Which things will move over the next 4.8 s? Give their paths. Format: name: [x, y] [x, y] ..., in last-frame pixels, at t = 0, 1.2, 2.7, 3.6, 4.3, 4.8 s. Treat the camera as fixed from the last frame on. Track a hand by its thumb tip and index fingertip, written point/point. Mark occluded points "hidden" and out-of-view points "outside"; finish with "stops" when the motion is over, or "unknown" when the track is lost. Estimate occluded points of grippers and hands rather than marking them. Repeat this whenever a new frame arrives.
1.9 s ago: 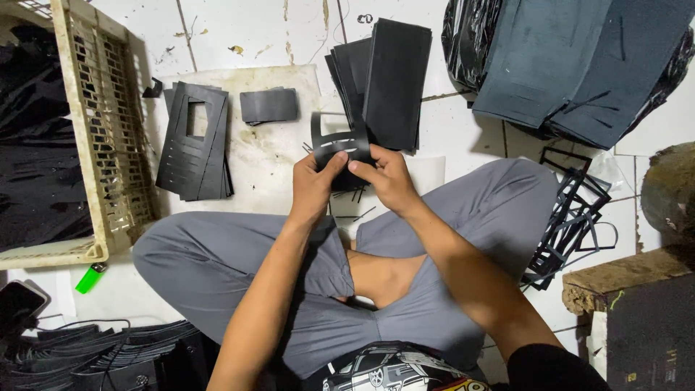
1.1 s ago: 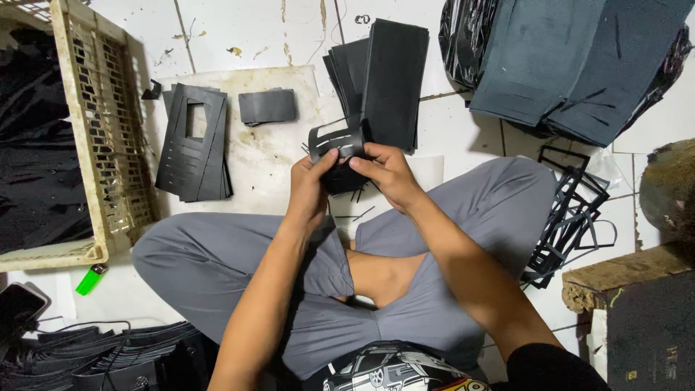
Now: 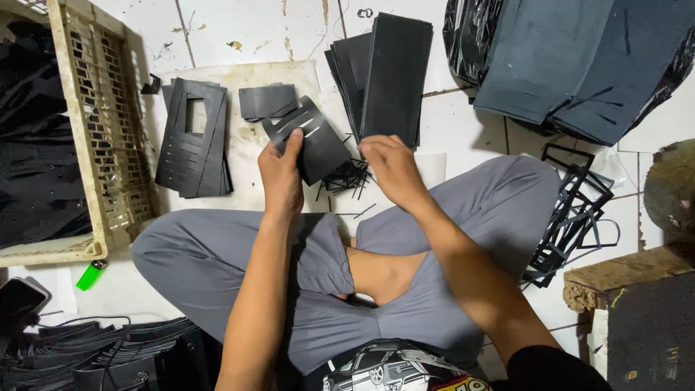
black slotted leather panel with window: [308, 139] [335, 133] [307, 136] [329, 142] [302, 134] [331, 135]
left hand: [297, 131]/[301, 134] [338, 144]/[341, 153] [299, 125]/[308, 133] [341, 146]/[340, 147] [300, 126]/[295, 124] [342, 145]/[333, 137]
right hand: [365, 148]/[356, 153] [350, 152]/[360, 120] [372, 144]/[365, 139] [349, 157]/[351, 141] [362, 158]/[358, 156] [352, 155]/[350, 155]

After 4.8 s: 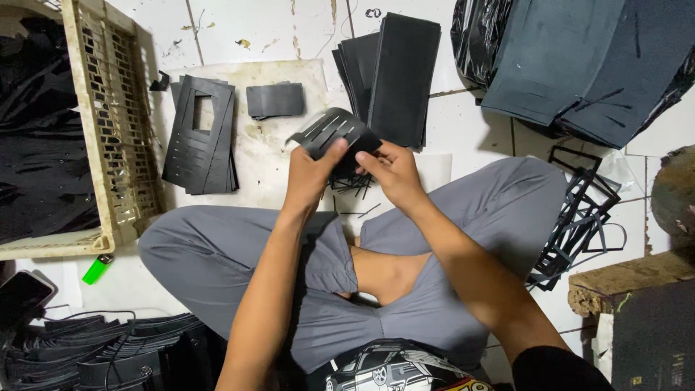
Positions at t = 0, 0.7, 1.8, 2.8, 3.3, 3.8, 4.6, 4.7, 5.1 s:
black slotted leather panel with window: [337, 135] [334, 139] [316, 138] [317, 138] [354, 151] [209, 144] [196, 143] stops
left hand: [348, 145]/[339, 137] [349, 148]/[344, 143] [339, 134]/[328, 132] [296, 132]/[305, 122] [333, 170]/[331, 159] [154, 187]/[152, 174] [273, 162]/[270, 142] [317, 158]/[316, 139] [367, 143]/[369, 125]
right hand: [357, 154]/[355, 154] [355, 157]/[349, 159] [364, 155]/[359, 156] [358, 165]/[356, 165] [367, 130]/[359, 130] [241, 116]/[246, 115] [363, 158]/[356, 152] [397, 150]/[392, 146] [423, 138]/[419, 129]

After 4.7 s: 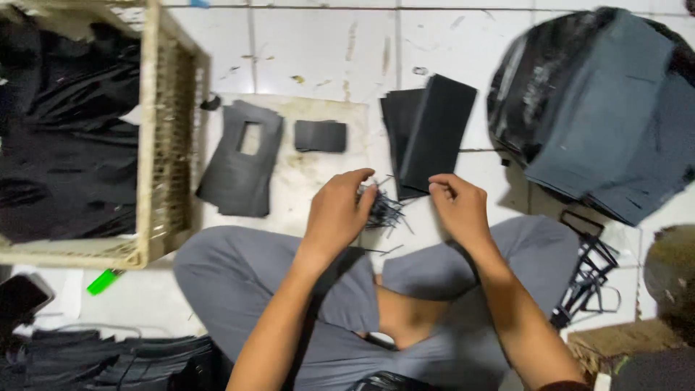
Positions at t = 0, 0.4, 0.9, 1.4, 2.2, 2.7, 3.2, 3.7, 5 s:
black slotted leather panel with window: [438, 134] [438, 134] [438, 134] [438, 134] [441, 144] [418, 170] [404, 186] [396, 187] [356, 188]
small black leather rectangle: hidden hidden hidden hidden hidden hidden hidden [408, 157] [436, 153]
left hand: [373, 190]/[371, 172] [413, 180]/[416, 164] [412, 179]/[419, 166] [407, 177]/[415, 166] [408, 178]/[413, 170] [387, 158]/[392, 161] [391, 164]/[394, 160] [390, 168]/[397, 163] [357, 186]/[344, 162]
right hand: [435, 190]/[431, 185] [456, 181]/[452, 171] [456, 170]/[462, 160] [460, 173]/[460, 168] [467, 176]/[468, 154] [462, 197]/[459, 160] [447, 223]/[425, 201] [413, 184]/[420, 167] [440, 162]/[438, 164]

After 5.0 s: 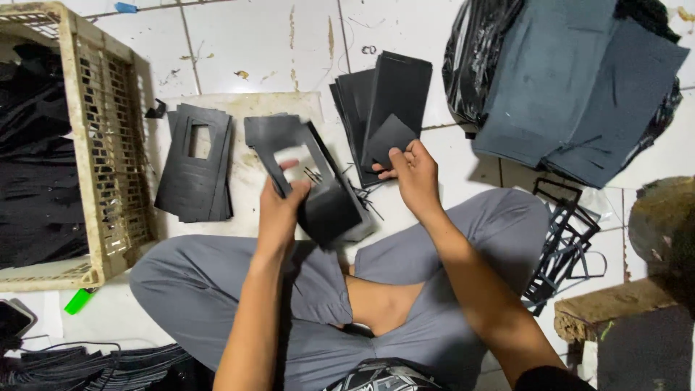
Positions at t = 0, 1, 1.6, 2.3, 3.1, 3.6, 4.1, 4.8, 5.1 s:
black slotted leather panel with window: [313, 187] [315, 193] [333, 191] [352, 231] [364, 217] [359, 209] [358, 211] [362, 210] [359, 216]
small black leather rectangle: [391, 141] [266, 135] stops
left hand: [308, 185]/[294, 162] [310, 190]/[302, 172] [308, 184]/[317, 178] [336, 193]/[333, 184] [302, 177]/[320, 173] [325, 190]/[332, 197] [332, 190]/[333, 190] [334, 192]/[339, 195] [313, 178]/[319, 183]
right hand: [393, 151]/[392, 152] [351, 171]/[341, 167] [360, 195]/[358, 184] [352, 214]/[347, 220] [374, 178]/[368, 184] [349, 200]/[347, 198] [350, 202]/[349, 201] [356, 203]/[357, 203] [354, 205]/[355, 207]

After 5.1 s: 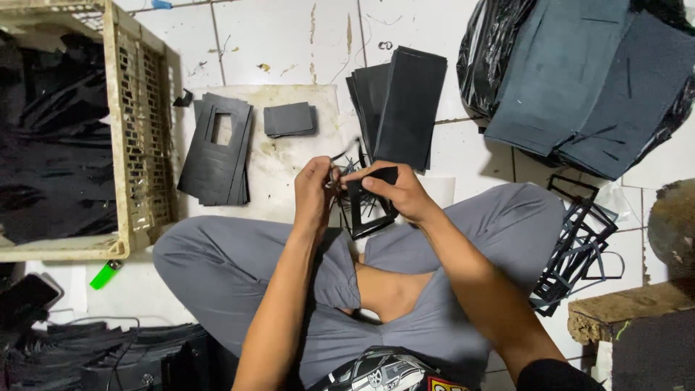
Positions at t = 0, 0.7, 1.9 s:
black slotted leather panel with window: [369, 198] [336, 161] [308, 152]
left hand: [325, 159]/[331, 165] [315, 157]/[328, 164] [314, 155]/[307, 152]
right hand: [363, 182]/[364, 186] [370, 174]/[362, 164] [357, 194]/[359, 203]

